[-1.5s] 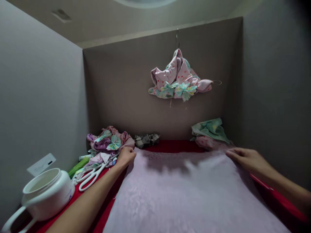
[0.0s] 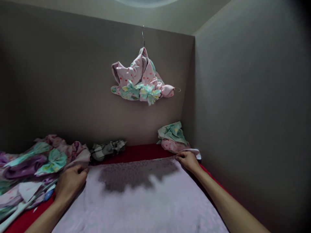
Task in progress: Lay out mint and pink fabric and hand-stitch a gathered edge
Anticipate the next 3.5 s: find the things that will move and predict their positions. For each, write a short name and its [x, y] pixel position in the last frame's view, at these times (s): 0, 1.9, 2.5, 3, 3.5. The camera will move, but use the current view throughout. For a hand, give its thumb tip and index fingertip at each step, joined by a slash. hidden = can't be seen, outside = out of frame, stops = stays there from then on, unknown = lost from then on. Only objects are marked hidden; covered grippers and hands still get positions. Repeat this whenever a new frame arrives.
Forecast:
pink patterned fabric sheet: [138, 201] hidden outside outside hidden
left hand: [86, 168]/[86, 172] [97, 112]/[101, 111] outside outside outside/[126, 189]
right hand: [174, 156]/[175, 156] [172, 132]/[161, 103] unknown

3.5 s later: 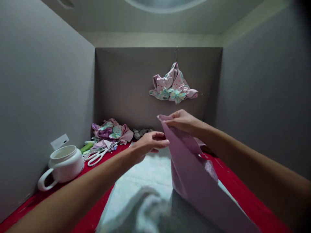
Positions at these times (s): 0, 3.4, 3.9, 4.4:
pink patterned fabric sheet: [197, 181] [167, 172] [164, 164] [164, 163]
left hand: [171, 141]/[168, 136] [139, 138]/[137, 139] [133, 143]/[134, 144] [135, 139]/[135, 142]
right hand: [164, 123]/[172, 127] [195, 139]/[195, 143] [193, 150]/[193, 154] [196, 150]/[198, 153]

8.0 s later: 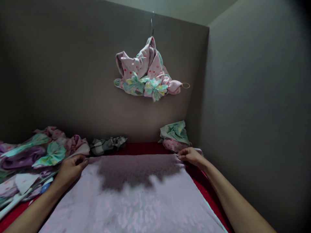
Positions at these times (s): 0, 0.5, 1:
pink patterned fabric sheet: [136, 199] [138, 198] [150, 199]
left hand: [88, 160]/[87, 162] [86, 161]/[84, 165] [50, 148]/[44, 154]
right hand: [176, 155]/[178, 157] [178, 149]/[178, 151] [203, 129]/[204, 134]

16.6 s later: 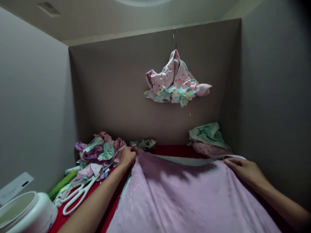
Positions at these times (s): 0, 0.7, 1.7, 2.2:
pink patterned fabric sheet: [187, 201] [185, 209] [177, 198] [182, 198]
left hand: [138, 152]/[136, 153] [138, 154]/[137, 156] [134, 155]/[136, 155] [133, 157]/[136, 157]
right hand: [225, 163]/[223, 165] [221, 165]/[222, 167] [215, 160]/[216, 160] unknown

